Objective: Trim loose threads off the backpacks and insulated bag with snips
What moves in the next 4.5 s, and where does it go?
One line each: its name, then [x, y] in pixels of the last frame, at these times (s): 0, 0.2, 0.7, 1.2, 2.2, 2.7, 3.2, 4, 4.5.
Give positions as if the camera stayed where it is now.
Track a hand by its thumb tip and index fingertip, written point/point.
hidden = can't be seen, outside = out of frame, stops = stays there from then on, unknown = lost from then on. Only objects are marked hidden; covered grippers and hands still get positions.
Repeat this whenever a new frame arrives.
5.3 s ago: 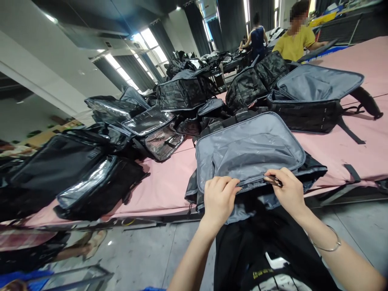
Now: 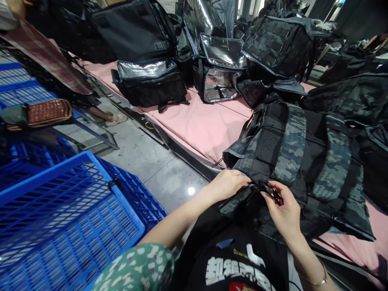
black and gray camouflage backpack: [300, 170] [298, 170] [299, 170] [296, 169] [303, 171] [308, 175] [306, 176] [308, 177] [312, 176]
thread snips with magenta handle: [273, 192] [273, 192] [268, 195] [271, 191] [280, 194] [270, 198] [272, 195] [265, 202] [266, 202]
left hand: [247, 184]/[250, 182] [249, 184]/[250, 183] [248, 183]/[249, 182] [238, 182]/[240, 182] [261, 194]/[257, 179] [248, 171]/[241, 178] [223, 172]/[220, 178] [249, 182]/[248, 182] [251, 184]/[250, 183]
right hand: [266, 193]/[268, 185] [271, 196]/[272, 188] [264, 197]/[263, 194] [268, 193]/[267, 189] [275, 192]/[274, 186] [282, 198]/[272, 185] [284, 197]/[271, 188] [263, 206]/[266, 201] [264, 204]/[263, 200]

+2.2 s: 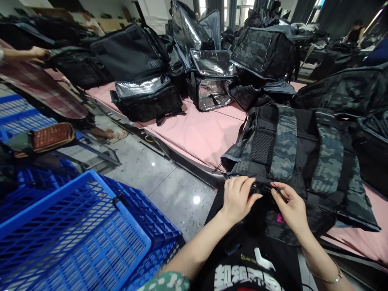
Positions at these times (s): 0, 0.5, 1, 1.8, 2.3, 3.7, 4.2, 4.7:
black and gray camouflage backpack: [297, 168] [302, 171] [302, 172] [303, 173] [307, 172] [282, 153] [313, 164] [302, 169]
thread snips with magenta handle: [279, 192] [269, 197] [270, 195] [264, 202] [265, 201] hidden hidden [355, 245]
left hand: [260, 195]/[254, 180] [244, 173]/[239, 180] [221, 176]/[220, 183] [247, 184]/[246, 183] [249, 185]/[248, 185] [280, 198]/[280, 186] [309, 188]/[304, 179] [296, 207]/[297, 187]
right hand: [273, 191]/[272, 185] [281, 196]/[269, 185] [282, 195]/[269, 187] [263, 206]/[265, 201] [264, 204]/[263, 200] unknown

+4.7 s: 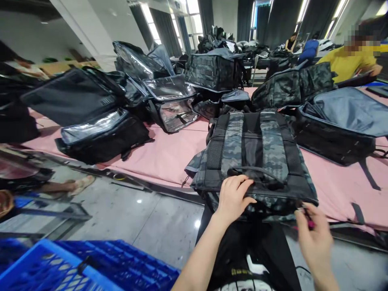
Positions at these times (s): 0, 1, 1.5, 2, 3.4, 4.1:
thread snips with magenta handle: [307, 216] [267, 206] [273, 208] [283, 219] [261, 215] [249, 215]
left hand: [257, 200]/[253, 182] [252, 196]/[252, 182] [250, 196]/[255, 195] [252, 202]/[256, 198] [239, 213]/[240, 210] [241, 215]/[243, 215]
right hand: [290, 213]/[294, 204] [267, 209]/[267, 204] [269, 209]/[269, 205] [272, 210]/[272, 211] [263, 220]/[261, 209] [250, 216]/[246, 211]

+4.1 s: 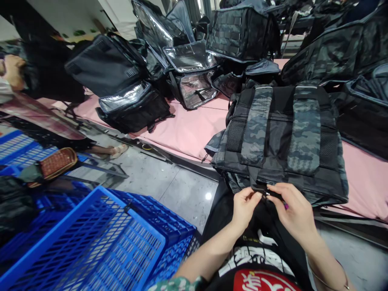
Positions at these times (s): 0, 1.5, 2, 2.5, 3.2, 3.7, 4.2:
thread snips with magenta handle: [272, 194] [274, 193] [297, 195] [333, 220] [320, 219] [322, 216] [309, 206]
left hand: [262, 193]/[263, 193] [260, 195]/[258, 190] [254, 191]/[255, 200] [294, 203]/[294, 202] [294, 203]/[294, 203] [288, 203]/[288, 207] [285, 198]/[285, 196]
right hand: [272, 195]/[268, 189] [277, 194]/[273, 190] [296, 196]/[294, 190] [323, 213]/[325, 205] [318, 221]/[317, 213] [309, 207]/[308, 204] [302, 196]/[294, 198]

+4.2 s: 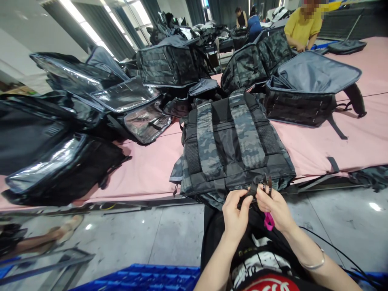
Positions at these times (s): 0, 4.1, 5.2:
black and gray camouflage backpack: [233, 148] [222, 150] [228, 149]
thread snips with magenta handle: [267, 194] [288, 173] [268, 148]
left hand: [249, 196]/[250, 194] [197, 165]/[193, 155] [189, 167]/[189, 167]
right hand: [258, 189]/[256, 192] [276, 170]/[278, 169] [257, 147]/[259, 145]

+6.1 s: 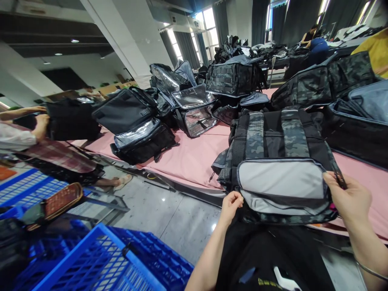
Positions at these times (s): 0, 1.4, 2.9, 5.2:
black and gray camouflage backpack: [278, 164] [289, 170] [282, 165] [275, 165]
thread snips with magenta handle: [339, 179] [270, 196] hidden hidden
left hand: [244, 198]/[242, 200] [251, 178]/[247, 184] [221, 173]/[224, 179] [186, 194]/[187, 192]
right hand: [325, 176]/[325, 174] [277, 199]/[274, 195] unknown

